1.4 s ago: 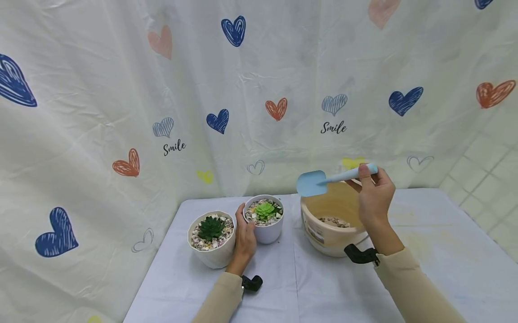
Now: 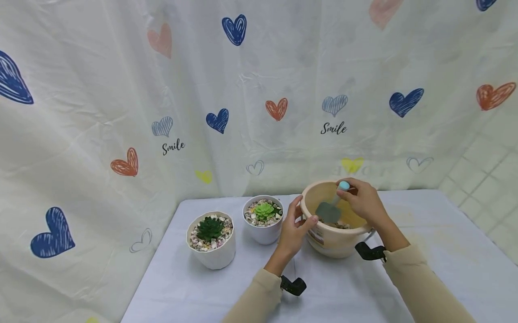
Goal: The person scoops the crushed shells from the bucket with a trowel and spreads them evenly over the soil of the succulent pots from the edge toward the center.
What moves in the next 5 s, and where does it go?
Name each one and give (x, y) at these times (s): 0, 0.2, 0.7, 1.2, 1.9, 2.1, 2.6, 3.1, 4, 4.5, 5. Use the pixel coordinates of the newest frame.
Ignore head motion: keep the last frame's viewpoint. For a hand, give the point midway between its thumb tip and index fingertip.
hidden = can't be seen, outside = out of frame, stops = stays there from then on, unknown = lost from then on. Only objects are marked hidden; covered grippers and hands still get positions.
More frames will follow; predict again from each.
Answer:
light blue trowel: (333, 203) (332, 205) (329, 208) (329, 210) (334, 210) (336, 206) (338, 201) (343, 198) (345, 195) (342, 190) (324, 186)
left hand: (317, 205) (316, 205) (316, 205) (316, 205) (316, 205) (316, 205) (316, 206) (315, 205) (316, 205) (314, 216) (275, 206)
right hand: (344, 188) (341, 190) (337, 196) (337, 197) (349, 188) (354, 182) (365, 176) (378, 178) (383, 177) (380, 173) (358, 168)

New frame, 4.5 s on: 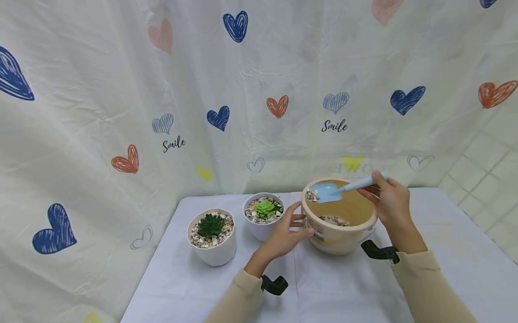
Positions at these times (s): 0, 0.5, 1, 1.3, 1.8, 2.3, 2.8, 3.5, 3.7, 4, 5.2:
light blue trowel: (343, 188) (324, 184) (312, 188) (309, 188) (305, 190) (304, 190) (304, 188) (304, 186) (304, 186) (305, 186) (328, 176)
left hand: (315, 214) (276, 203) (269, 207) stops
right hand: (380, 171) (359, 166) (343, 170) (337, 170) (329, 169) (326, 170) (325, 170) (326, 169) (326, 169) (328, 169) (363, 162)

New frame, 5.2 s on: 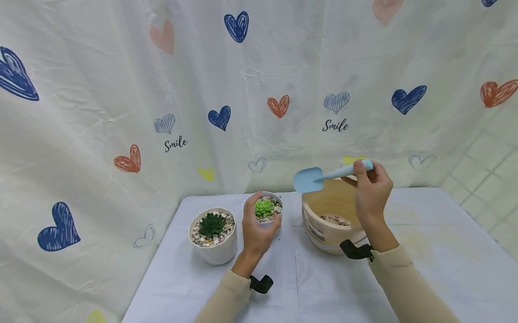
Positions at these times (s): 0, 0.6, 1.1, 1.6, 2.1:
light blue trowel: (329, 176) (353, 194) (345, 206) (344, 210) (345, 211)
left hand: (278, 205) (307, 203) (318, 202) stops
right hand: (363, 162) (379, 176) (362, 186) (359, 191) (363, 191)

